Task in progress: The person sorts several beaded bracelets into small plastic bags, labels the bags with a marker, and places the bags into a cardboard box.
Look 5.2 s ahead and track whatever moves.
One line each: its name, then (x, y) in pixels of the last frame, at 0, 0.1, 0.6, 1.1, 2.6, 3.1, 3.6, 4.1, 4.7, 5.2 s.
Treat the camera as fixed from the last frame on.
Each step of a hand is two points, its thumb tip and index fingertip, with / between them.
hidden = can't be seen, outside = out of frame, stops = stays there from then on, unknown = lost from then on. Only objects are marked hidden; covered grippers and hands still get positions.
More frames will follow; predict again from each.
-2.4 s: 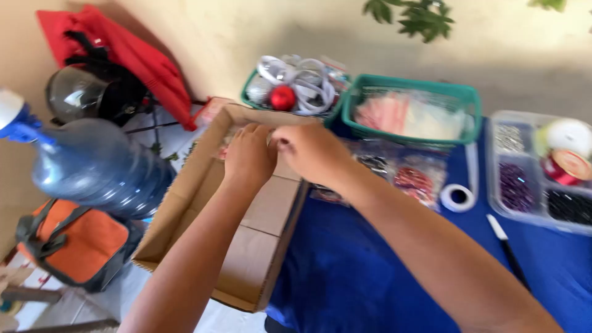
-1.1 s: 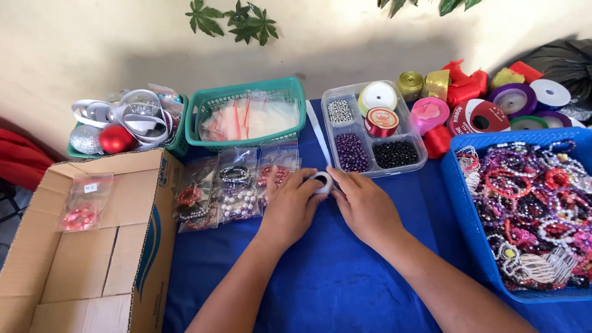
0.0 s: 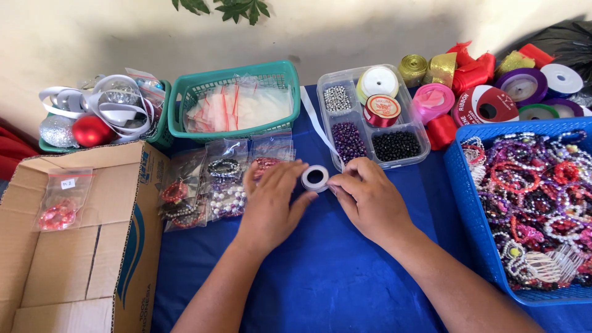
plastic bag with dark red bracelets: (272, 158) (272, 158) (276, 171) (281, 187) (308, 245) (308, 245) (308, 245) (308, 245) (308, 245) (324, 249)
white label tape roll: (315, 178) (315, 178) (315, 178) (315, 178) (313, 183) (315, 184) (310, 186) (308, 183) (303, 179) (303, 179)
left hand: (312, 195)/(305, 167) (282, 185)/(289, 163) (270, 174)/(272, 167) (285, 187)/(280, 191) (308, 199)/(310, 187) (309, 202)/(311, 190) (314, 204)/(310, 192) (313, 199)/(307, 190) (297, 242)/(307, 210) (306, 261)/(318, 197)
right hand: (331, 191)/(333, 184) (332, 191)/(333, 184) (330, 195)/(329, 183) (330, 192)/(329, 180) (333, 197)/(330, 191) (329, 199)/(330, 191) (329, 196)/(330, 186) (324, 205)/(330, 198) (325, 202)/(322, 195) (324, 236)/(317, 230)

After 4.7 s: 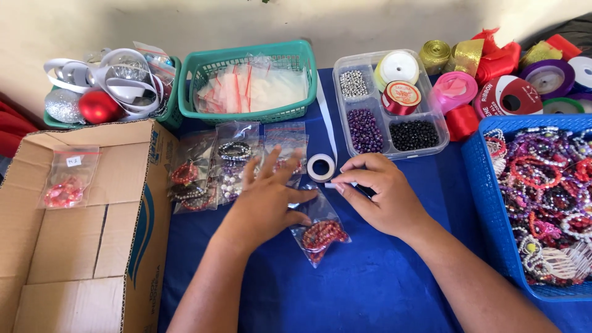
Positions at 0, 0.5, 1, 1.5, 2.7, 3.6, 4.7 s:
plastic bag with dark red bracelets: (318, 228) (335, 234) (336, 233) (341, 231) stops
black marker with white ends: (363, 189) (363, 189) (361, 186) (359, 184) (358, 147) (420, 166) (379, 186)
left hand: (306, 227)/(318, 194) (316, 245)/(330, 182) (310, 242)/(326, 182) (317, 218)/(309, 191) (320, 179)/(319, 168) (307, 182)/(304, 180) (318, 213)/(297, 175)
right hand: (339, 187)/(336, 180) (335, 222)/(328, 215) (333, 216)/(325, 210) (337, 196)/(343, 179) (358, 186)/(374, 182) (384, 164)/(374, 168) (342, 196)/(340, 188)

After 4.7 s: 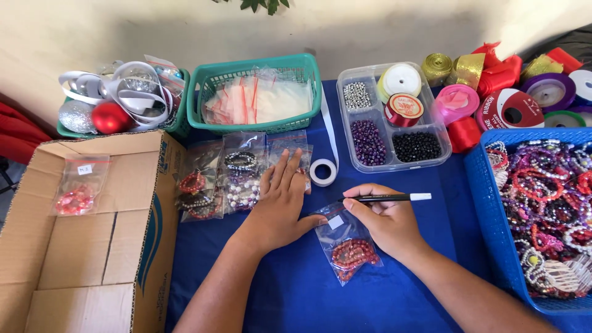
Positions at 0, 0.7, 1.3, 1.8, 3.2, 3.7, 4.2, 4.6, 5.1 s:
plastic bag with dark red bracelets: (347, 242) (347, 242) (347, 242) (347, 242) (340, 232) stops
black marker with white ends: (385, 197) (380, 193) (381, 196) (382, 196) (367, 206) stops
left hand: (323, 222)/(303, 185) (325, 224)/(302, 176) (325, 222)/(300, 173) (325, 222)/(299, 172) (320, 209)/(303, 175) (321, 207)/(301, 172) (322, 208)/(301, 172) (327, 208)/(304, 181) (328, 209)/(305, 185)
right hand: (347, 205)/(345, 198) (349, 201)/(346, 203) (350, 203)/(346, 203) (348, 204)/(344, 205) (337, 216)/(338, 212) (338, 215)/(339, 211) (339, 212)/(341, 211) stops

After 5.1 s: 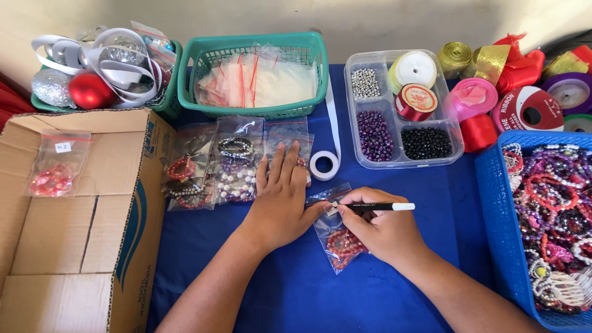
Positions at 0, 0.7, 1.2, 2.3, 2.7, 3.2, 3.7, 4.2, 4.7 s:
plastic bag with dark red bracelets: (340, 236) (344, 233) (344, 233) (343, 232) (333, 223) (335, 182) (107, 199) (82, 152) (79, 143)
black marker with white ends: (375, 206) (409, 191) (393, 197) (359, 181) stops
left hand: (327, 206)/(303, 180) (315, 192)/(316, 178) (332, 200)/(335, 192) (326, 214)/(314, 202) (326, 202)/(315, 198) (324, 171)/(310, 165) (69, 199)/(69, 195) (50, 146)/(34, 135) (88, 157)/(53, 145)
right hand: (341, 210)/(341, 205) (363, 189)/(367, 188) (363, 193)/(364, 192) (355, 203)/(365, 188) (348, 212)/(361, 186) (350, 184)/(348, 186) (134, 195)/(135, 192) (151, 186)/(152, 161) (221, 236)/(219, 221)

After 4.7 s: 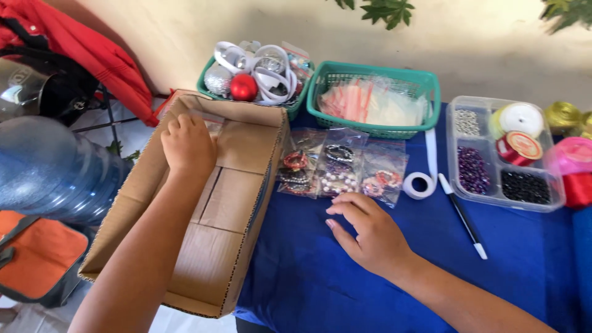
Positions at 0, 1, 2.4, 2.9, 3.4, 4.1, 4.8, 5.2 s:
plastic bag with dark red bracelets: (213, 127) (196, 142) stops
plastic bag with red and white bracelets: (382, 175) (399, 229) (437, 258) stops
white label tape roll: (419, 185) (419, 185) (436, 198) (436, 198) (433, 196) (435, 197) stops
left hand: (215, 139)/(195, 125) (404, 179)/(401, 176) (423, 216)/(427, 203) (421, 214)/(430, 202) (417, 212)/(424, 201) (416, 211)/(426, 202) (421, 214)/(428, 205) (425, 214)/(428, 205)
right hand: (329, 226)/(331, 213) (391, 273)/(404, 254) (451, 224)/(457, 212) (451, 220)/(452, 216) (452, 220)/(455, 217) (448, 224)/(443, 215) (451, 214)/(457, 207) (446, 218)/(452, 209)

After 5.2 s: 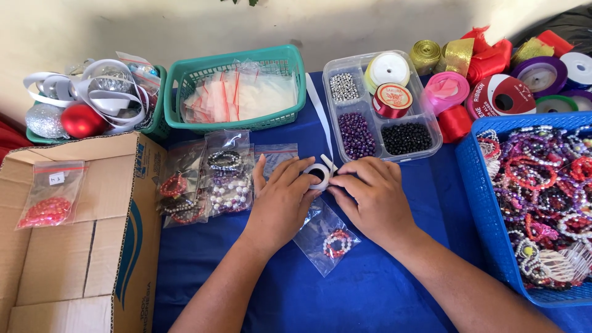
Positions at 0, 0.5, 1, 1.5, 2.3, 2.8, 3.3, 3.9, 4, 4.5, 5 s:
plastic bag with red and white bracelets: (327, 238) (327, 238) (327, 238) (334, 244) (331, 243) (344, 238) (341, 230) (341, 230) (346, 229) (340, 234) (341, 239)
white label tape roll: (316, 177) (316, 178) (318, 177) (318, 177) (318, 177) (318, 177) (321, 174) (312, 153) stops
black marker with white ends: (331, 166) (331, 166) (331, 166) (331, 166) (331, 166) (356, 186) (367, 185) (362, 181) (360, 182) (375, 178) (378, 189)
left hand: (316, 193)/(317, 183) (318, 195)/(315, 182) (314, 215)/(312, 204) (318, 237)/(318, 202) (313, 230)/(308, 201) (320, 237)/(325, 225) (317, 195)/(322, 182) (319, 179)/(303, 184) (326, 201)/(312, 201) (312, 213)/(331, 191) (344, 215)/(340, 199)
right hand: (332, 192)/(334, 182) (330, 199)/(332, 193) (346, 190)/(349, 187) (330, 223)/(331, 216) (322, 221)/(326, 201) (358, 194)/(362, 183) (370, 192)/(377, 184) (368, 198)/(359, 192) (368, 201)/(355, 197) (360, 186)/(357, 177) (357, 195)/(352, 192)

